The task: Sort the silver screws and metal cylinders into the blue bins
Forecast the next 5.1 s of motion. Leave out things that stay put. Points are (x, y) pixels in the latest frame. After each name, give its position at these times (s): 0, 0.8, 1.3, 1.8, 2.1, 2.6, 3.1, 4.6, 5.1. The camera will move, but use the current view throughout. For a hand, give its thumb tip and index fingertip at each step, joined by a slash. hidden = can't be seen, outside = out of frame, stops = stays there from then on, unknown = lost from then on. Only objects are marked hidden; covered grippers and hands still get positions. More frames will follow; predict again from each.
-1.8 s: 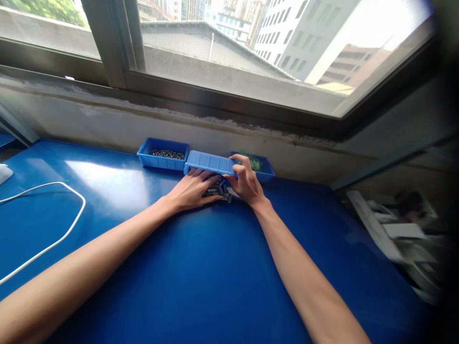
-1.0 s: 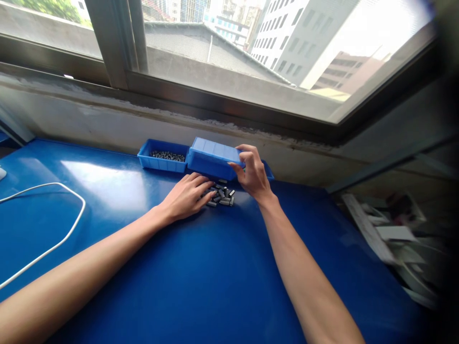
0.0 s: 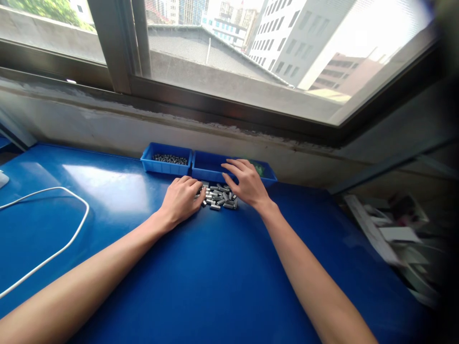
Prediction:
blue plastic bin: (167, 160) (167, 160) (164, 156) (157, 161) (143, 156) (161, 163) (180, 166) (156, 152) (156, 156)
pile of metal cylinders: (219, 197) (200, 197) (180, 196) (180, 196) (191, 195) (224, 196) (221, 204) stops
pile of silver screws: (170, 159) (170, 159) (164, 155) (154, 161) (141, 157) (169, 168) hidden (190, 198) (190, 198)
left hand: (205, 188)/(202, 191) (179, 176)/(184, 176) (161, 160)/(168, 171) (170, 165)/(183, 168) (165, 163)/(168, 161) (182, 181)/(176, 174) (198, 196)/(189, 185) (165, 160)/(156, 150) (169, 165)/(175, 177)
right hand: (225, 174)/(221, 168) (206, 177)/(205, 176) (175, 163)/(174, 163) (173, 176)/(170, 176) (185, 189)/(181, 174) (193, 196)/(192, 194) (200, 196)/(199, 182) (184, 185)/(176, 174) (179, 166)/(174, 162)

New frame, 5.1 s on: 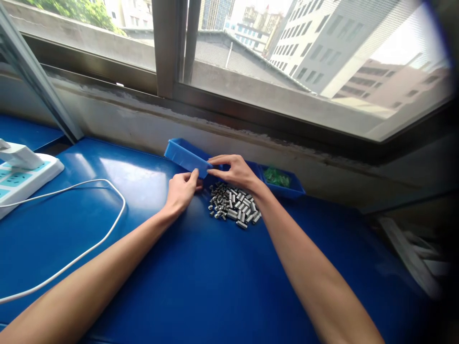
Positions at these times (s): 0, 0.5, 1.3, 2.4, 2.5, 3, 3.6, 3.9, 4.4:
blue plastic bin: (188, 158) (197, 161) stops
blue plastic bin: (281, 182) (281, 182) (286, 187) (259, 185) (250, 183) (264, 189) (318, 192) (291, 188) (277, 182)
bunch of green plastic packets: (276, 178) (276, 178) (276, 178) (244, 184) (233, 185) (233, 195) (212, 195) stops
left hand: (200, 168)/(203, 179) (197, 174)/(200, 171) (260, 203)/(261, 199) (237, 185)/(235, 160) (233, 184)/(232, 162) (229, 194)/(228, 184) (265, 214)/(266, 205) (270, 212)/(265, 203) (267, 204)/(265, 192)
right hand: (210, 170)/(205, 166) (220, 177)/(213, 166) (286, 201)/(292, 196) (257, 200)/(258, 157) (251, 198)/(243, 158) (258, 202)/(244, 172) (314, 198)/(318, 172) (297, 200)/(301, 187) (283, 194)/(277, 183)

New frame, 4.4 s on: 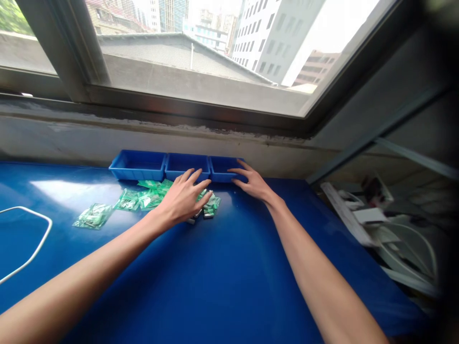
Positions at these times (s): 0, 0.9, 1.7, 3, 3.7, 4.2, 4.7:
bunch of green plastic packets: (153, 195) (166, 196) (180, 199) (172, 199) (170, 199) (160, 197) (146, 196)
small green plastic packet: hidden hidden hidden hidden (193, 180) (194, 180) (220, 168)
left hand: (210, 193)/(211, 181) (139, 193)/(137, 177) (170, 189)/(174, 182) (169, 188)/(175, 178) (173, 193)/(179, 180) (179, 204)/(190, 191) (192, 206)/(197, 199)
right hand: (234, 180)/(228, 170) (193, 187)/(196, 184) (196, 187)/(193, 185) (186, 195)/(180, 185) (204, 173)/(201, 171) (203, 172)/(204, 173) (228, 166)/(233, 169)

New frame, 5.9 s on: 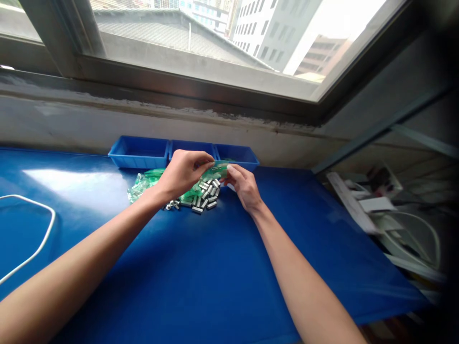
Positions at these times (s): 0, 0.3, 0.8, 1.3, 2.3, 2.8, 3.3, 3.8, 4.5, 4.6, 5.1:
small green plastic packet: (217, 170) (214, 171) (229, 154) (226, 157) hidden hidden hidden hidden hidden hidden hidden
small green plastic packet: hidden hidden hidden (192, 178) (226, 158) (224, 155) (224, 155) (224, 155) hidden hidden hidden
small green plastic packet: hidden hidden hidden hidden hidden hidden hidden (202, 174) (220, 161) (227, 155) (228, 156)
left hand: (214, 164)/(214, 165) (216, 167)/(211, 168) (193, 177)/(195, 171) (191, 179)/(192, 179) (202, 174)/(201, 164) (192, 191)/(199, 181) (195, 174)/(197, 179) (205, 161)/(211, 161) (205, 163)/(207, 154) (205, 173)/(208, 167) (200, 189)/(201, 177)
right hand: (227, 168)/(219, 168) (218, 176)/(218, 175) (233, 160)/(236, 161) (223, 167)/(223, 168) (226, 162)/(229, 165) (228, 162)/(227, 157) (226, 166)/(223, 163) (220, 169)/(217, 165) (227, 166)/(230, 167) (232, 162)/(236, 164) (231, 167)/(230, 163)

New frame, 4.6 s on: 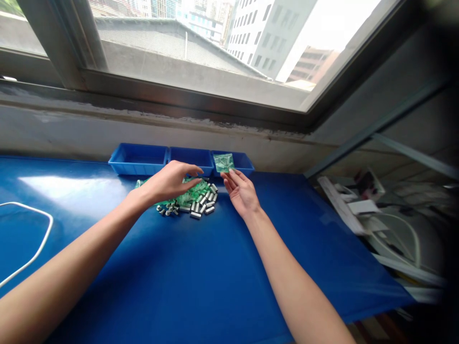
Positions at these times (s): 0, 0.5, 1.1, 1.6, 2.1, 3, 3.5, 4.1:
small green plastic packet: hidden (196, 188) (211, 173) (215, 170) (226, 164) (226, 164) hidden hidden
small green plastic packet: hidden hidden hidden hidden hidden hidden (207, 181) (223, 162)
left hand: (203, 180)/(205, 174) (198, 196)/(198, 183) (206, 168)/(204, 171) (202, 174)/(200, 176) (178, 191)/(192, 181) unknown
right hand: (228, 170)/(232, 171) (227, 174)/(226, 170) (216, 176)/(214, 174) (221, 172)/(225, 175) (224, 172)/(223, 168) (217, 177)/(215, 173) (216, 180)/(215, 183) (228, 171)/(230, 166)

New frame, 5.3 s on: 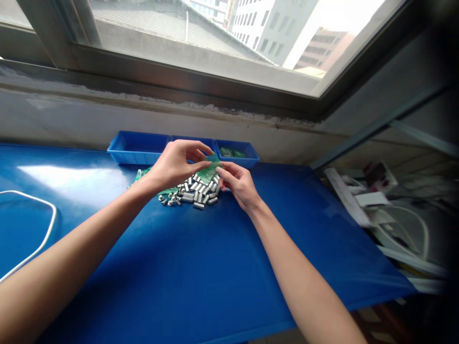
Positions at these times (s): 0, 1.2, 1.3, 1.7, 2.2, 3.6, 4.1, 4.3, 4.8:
bunch of green plastic packets: (146, 179) (146, 179) (146, 179) (150, 180) (147, 183) (192, 185) stops
small green plastic packet: (209, 169) (228, 152) hidden hidden hidden hidden hidden hidden hidden
small green plastic packet: hidden hidden hidden (163, 174) (170, 172) (228, 151) (232, 150) stops
small green plastic packet: hidden hidden hidden hidden hidden (191, 166) (204, 166) (208, 164) (210, 170)
left hand: (213, 165)/(212, 157) (174, 173)/(178, 165) (154, 182)/(166, 161) (146, 193)/(167, 165) (158, 176)/(167, 170) (194, 168)/(196, 161) (205, 162)/(205, 160) (212, 164)/(208, 159) (211, 162)/(206, 158)
right hand: (218, 169)/(215, 166) (207, 172)/(204, 168) (190, 184)/(185, 174) (174, 194)/(168, 174) (178, 187)/(173, 176) (230, 158)/(234, 159) (227, 160)/(225, 160) (217, 167)/(216, 167) (218, 171)/(219, 174)

